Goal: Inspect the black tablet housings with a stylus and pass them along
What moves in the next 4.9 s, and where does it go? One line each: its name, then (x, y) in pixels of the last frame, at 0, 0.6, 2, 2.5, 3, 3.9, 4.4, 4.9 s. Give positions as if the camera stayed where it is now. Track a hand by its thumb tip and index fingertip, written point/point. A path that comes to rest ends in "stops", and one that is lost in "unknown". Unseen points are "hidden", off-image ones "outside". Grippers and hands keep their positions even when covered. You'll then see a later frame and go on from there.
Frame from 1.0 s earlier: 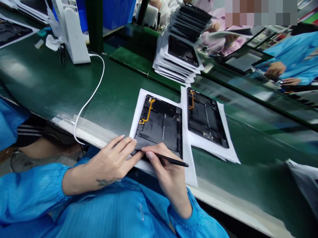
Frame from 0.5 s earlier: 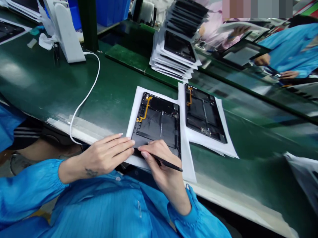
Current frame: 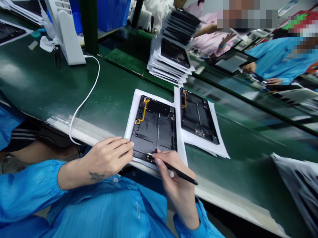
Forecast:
black stylus: (176, 171) (178, 190) hidden (225, 187) (193, 137) (201, 147) (306, 206) (162, 190)
black tablet housing on white foam sheet: (155, 130) (155, 130) hidden (186, 45) (178, 48) stops
black tablet housing on white foam sheet: (198, 116) (198, 116) (198, 116) (198, 116) (200, 115) (201, 119) (154, 126) (157, 133)
left hand: (127, 152)/(132, 152) (132, 150)/(143, 151) unknown
right hand: (156, 160)/(151, 161) (156, 169)/(151, 166) unknown

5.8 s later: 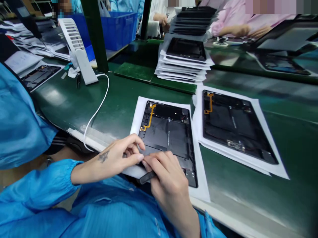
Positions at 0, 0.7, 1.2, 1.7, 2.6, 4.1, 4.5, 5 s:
black stylus: (148, 177) (146, 173) (149, 182) (140, 180) (148, 171) hidden hidden hidden
left hand: (141, 155)/(142, 151) (137, 154)/(138, 156) (134, 153)/(134, 155) (129, 153)/(131, 153) (127, 153)/(137, 146) (135, 161)/(141, 146) (135, 161)/(142, 145) (130, 158)/(137, 142)
right hand: (153, 162)/(144, 169) (152, 161)/(145, 169) (149, 165)/(140, 156) (144, 166)/(135, 158) (153, 173)/(144, 146) (142, 162)/(136, 159) (136, 159)/(140, 164) (149, 164)/(141, 152)

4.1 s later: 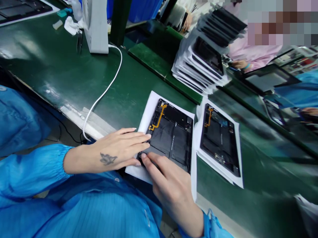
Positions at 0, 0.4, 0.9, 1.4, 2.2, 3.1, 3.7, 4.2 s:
black stylus: hidden hidden hidden (189, 220) (188, 188) (176, 181) (192, 193) (190, 215)
left hand: (142, 162)/(150, 146) (143, 163)/(151, 146) (138, 159)/(148, 143) (126, 155)/(140, 155) (138, 167)/(148, 159) (137, 167)/(147, 159) (133, 163)/(141, 161) (153, 169)/(156, 164)
right hand: (151, 165)/(142, 159) (149, 164)/(145, 165) (162, 171)/(157, 158) (167, 191)/(157, 175) (164, 171)/(159, 169) (158, 165)/(150, 166) (168, 173)/(161, 173) (168, 185)/(162, 179)

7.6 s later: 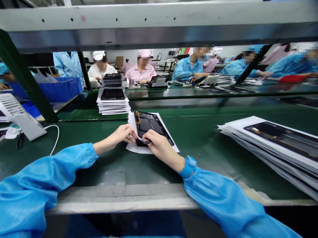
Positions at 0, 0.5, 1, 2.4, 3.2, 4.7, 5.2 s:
black stylus: (146, 142) (202, 129) (139, 194) (100, 209) (96, 206) (112, 186) hidden
black tablet housing on white foam sheet: (153, 128) (135, 139) (120, 159) stops
left hand: (137, 129)/(135, 136) (126, 143)/(125, 139) (93, 165)/(93, 150) (92, 189)/(94, 193) (89, 186)/(91, 189) (81, 200)/(90, 189) (91, 196)/(98, 171)
right hand: (151, 142)/(143, 143) (190, 121)/(168, 125) (124, 186)/(118, 183) (107, 191)/(96, 188) (104, 187)/(96, 199) (106, 193)/(103, 172) (112, 187)/(94, 185)

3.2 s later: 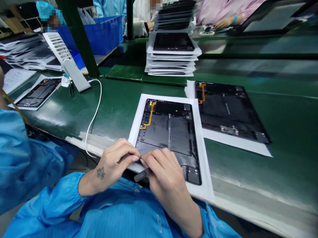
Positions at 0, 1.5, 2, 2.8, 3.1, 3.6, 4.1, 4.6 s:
black stylus: (143, 175) (173, 170) hidden hidden hidden hidden (191, 176) (178, 215)
left hand: (137, 155)/(139, 158) (127, 162)/(136, 156) (135, 161)/(145, 141) (138, 160)/(146, 142) (139, 159)/(146, 143) (140, 160)/(147, 144) (120, 157)/(131, 148) (126, 160)/(139, 156)
right hand: (153, 161)/(142, 167) (164, 175)/(156, 146) (163, 165)/(141, 155) (151, 160)/(140, 155) (143, 160)/(140, 158) (138, 159)/(142, 165) (171, 163)/(166, 142) (155, 180)/(147, 169)

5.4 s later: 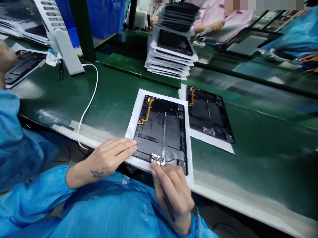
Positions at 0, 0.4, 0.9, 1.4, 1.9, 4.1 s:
black stylus: (168, 205) (173, 167) (159, 162) (182, 171) (180, 188) (233, 191)
left hand: (124, 152)/(137, 149) (132, 158)/(141, 150) (132, 158)/(139, 152) (126, 154)/(138, 153) (141, 157)/(146, 153) (214, 61)/(208, 60)
right hand: (155, 170)/(148, 162) (153, 157)/(147, 155) (143, 152)/(138, 156) (163, 160)/(159, 164) (160, 168)/(152, 166) (220, 178)/(210, 169)

